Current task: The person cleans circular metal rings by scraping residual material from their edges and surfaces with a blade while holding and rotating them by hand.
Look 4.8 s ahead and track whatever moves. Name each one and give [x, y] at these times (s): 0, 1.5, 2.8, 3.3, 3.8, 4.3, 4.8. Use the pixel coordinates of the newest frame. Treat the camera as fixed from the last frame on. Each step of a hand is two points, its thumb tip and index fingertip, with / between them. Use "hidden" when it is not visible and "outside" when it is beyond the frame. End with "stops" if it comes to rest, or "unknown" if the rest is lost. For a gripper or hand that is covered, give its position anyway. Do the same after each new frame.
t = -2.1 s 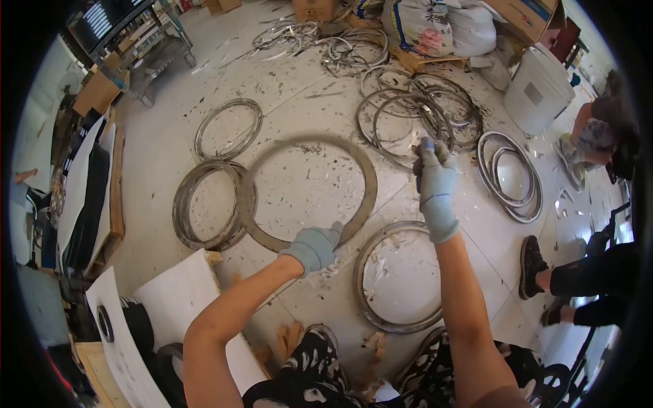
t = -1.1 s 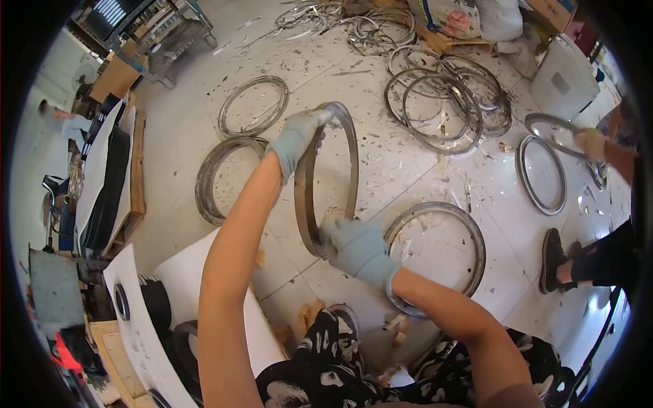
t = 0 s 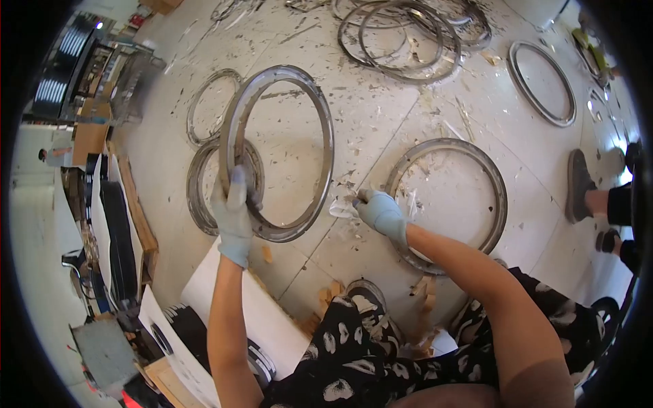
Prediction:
large metal ring: [276, 153] [278, 130] [268, 146] [260, 155] [264, 156] [276, 160] [287, 156]
small scraper blade: [356, 199] [325, 185] [322, 194] [325, 182] [328, 193] [308, 235] [288, 251]
left hand: [237, 158]/[244, 164] [228, 126]/[231, 127] [223, 176]/[228, 165] [210, 188]/[222, 187] [222, 196]/[226, 184] [240, 214]/[238, 197] [245, 217]/[238, 199]
right hand: [354, 201]/[357, 198] [330, 191]/[329, 188] [324, 205]/[325, 198] [329, 198]/[327, 196] [326, 212]/[323, 207] [313, 228]/[316, 230] [302, 245]/[299, 242]

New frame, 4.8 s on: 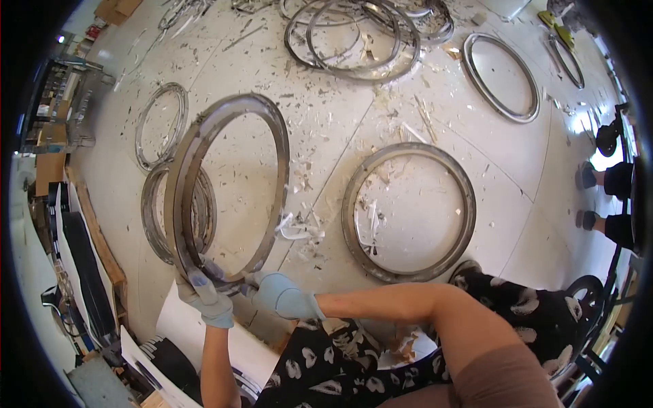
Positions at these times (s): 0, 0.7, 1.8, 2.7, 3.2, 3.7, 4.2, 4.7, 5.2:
large metal ring: [229, 192] [236, 193] [244, 214] [250, 206] [253, 209] [270, 216] [272, 216] [273, 225] [268, 226]
small scraper blade: [248, 285] [271, 268] [274, 279] [245, 302] [233, 310] [262, 307] [305, 260] [287, 292] [269, 306]
left hand: [193, 271]/[185, 245] [204, 280]/[196, 253] [222, 301]/[212, 272] [223, 299]/[217, 270] [190, 298]/[216, 269] [198, 295]/[225, 275] [195, 287]/[227, 273] [203, 299]/[233, 283] [199, 292]/[231, 277]
right hand: [261, 278]/[258, 273] [264, 283]/[260, 279] [266, 292]/[265, 287] [245, 306]/[240, 304] [238, 311]/[234, 320] [248, 311]/[243, 311] [302, 269]/[303, 264] [292, 287]/[291, 280] [285, 303]/[282, 294]

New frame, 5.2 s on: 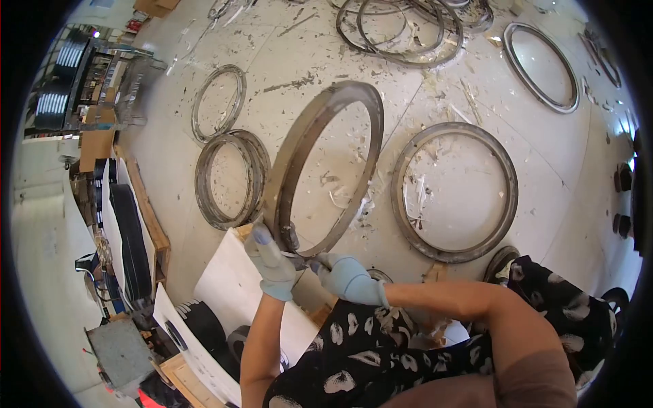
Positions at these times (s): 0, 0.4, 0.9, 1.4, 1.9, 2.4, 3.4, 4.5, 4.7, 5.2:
large metal ring: [323, 173] [308, 171] [303, 161] [303, 160] [286, 176] [286, 157] [294, 138] [281, 148] stops
small scraper blade: [313, 265] [345, 290] [266, 195] [321, 88] [396, 107] [368, 145] [333, 201] [323, 215] [336, 196] [327, 211]
left hand: [252, 226]/[283, 221] [235, 202]/[268, 206] [219, 149]/[260, 149] [227, 152]/[271, 164] [200, 131]/[249, 133] [227, 158]/[231, 140] [248, 170]/[265, 183] [231, 183]/[245, 187] [231, 191]/[245, 190] [241, 206]/[250, 196]
right hand: [329, 263]/[327, 255] [344, 292]/[351, 286] [271, 199]/[273, 174] [320, 101]/[326, 86] [389, 108]/[398, 105] [372, 147]/[372, 144] [332, 205]/[332, 202] [329, 209]/[327, 204] [339, 206]/[337, 202] [324, 221]/[325, 218]

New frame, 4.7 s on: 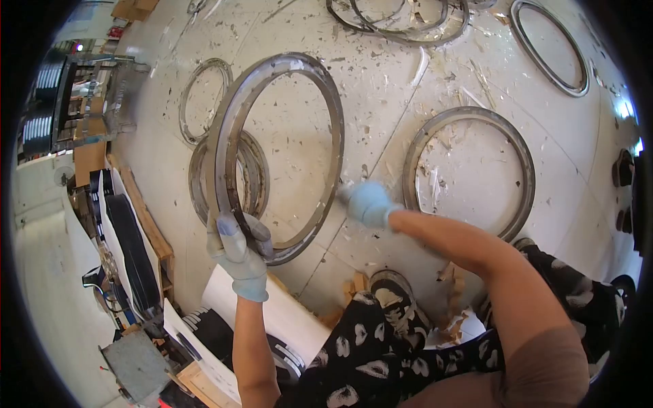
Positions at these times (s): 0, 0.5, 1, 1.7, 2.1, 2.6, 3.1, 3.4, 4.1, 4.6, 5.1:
large metal ring: [276, 158] [275, 159] [274, 156] [273, 155] [285, 160] [260, 159] [275, 153] [275, 155] [271, 164] [276, 166] [271, 168]
small scraper blade: [342, 195] [333, 212] [311, 243] [336, 209] [346, 215] [360, 190] [319, 238] [327, 226] [307, 252] [294, 268] [317, 224]
left hand: [221, 218]/[238, 210] [235, 232]/[245, 215] [235, 236]/[246, 220] [233, 241]/[256, 229] [236, 254]/[258, 229] [213, 237]/[217, 212] [242, 247]/[248, 215] [247, 254]/[262, 223] [241, 261]/[268, 244] [264, 262]/[259, 239] [213, 222]/[228, 206]
right hand: [346, 206]/[344, 202] [331, 224]/[332, 220] [314, 242]/[316, 240] [335, 219]/[337, 217] [341, 218]/[345, 226] [361, 197]/[361, 203] [323, 231]/[323, 228] [323, 229]/[326, 228] [317, 245]/[317, 239] [302, 260]/[303, 258] [311, 234]/[317, 231]

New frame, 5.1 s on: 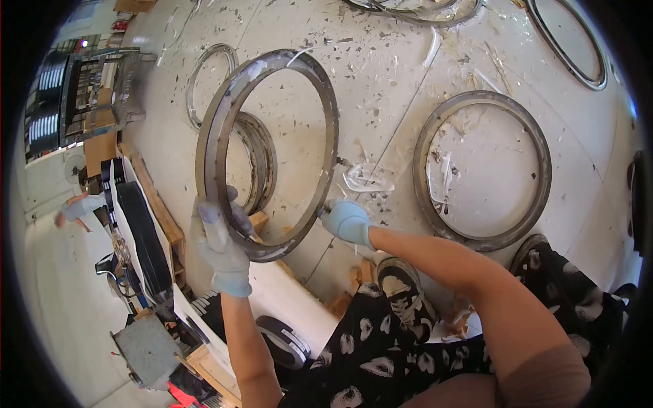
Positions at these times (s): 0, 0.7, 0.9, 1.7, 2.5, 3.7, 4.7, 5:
large metal ring: [267, 155] [264, 171] [269, 170] [271, 171] [275, 173] [261, 173] [275, 169] [279, 167]
small scraper blade: [323, 210] [315, 239] [318, 232] [317, 231] [316, 229] [312, 240] [308, 248] [306, 249]
left hand: [206, 214]/[225, 195] [236, 270]/[250, 243] [246, 270]/[256, 242] [246, 270]/[256, 241] [255, 274]/[263, 245] [241, 270]/[255, 244] [255, 272]/[256, 238] [252, 270]/[254, 235]
right hand: [317, 220]/[323, 217] [301, 249]/[304, 246] [306, 244]/[311, 242] [311, 246]/[314, 241] [309, 244]/[311, 241] [318, 235]/[319, 232] [311, 246]/[313, 239] [310, 246]/[311, 242]

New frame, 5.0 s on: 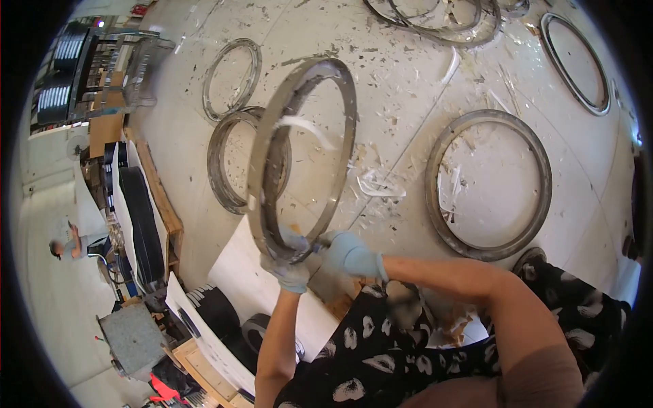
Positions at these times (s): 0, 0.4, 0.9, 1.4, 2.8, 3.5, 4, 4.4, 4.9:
large metal ring: [302, 161] [304, 163] [295, 166] [281, 174] [303, 165] [303, 162] [297, 165] [300, 163] [354, 157]
small scraper blade: [318, 245] [330, 236] [333, 239] [329, 237] [347, 219] [328, 256] [330, 244] [307, 264] [489, 81]
left hand: [266, 259]/[268, 226] [267, 265]/[274, 232] [270, 266]/[272, 233] [241, 207]/[239, 195] [280, 262]/[278, 236] [279, 259]/[281, 233] [269, 259]/[278, 234] [276, 255]/[269, 226] [377, 235]/[352, 220]
right hand: [323, 242]/[322, 239] [315, 254]/[316, 249] [325, 247]/[329, 247] [327, 240]/[330, 238] [339, 239]/[342, 236] [329, 251]/[333, 248] [334, 252]/[338, 253] [311, 263]/[320, 276] [494, 64]/[480, 78]

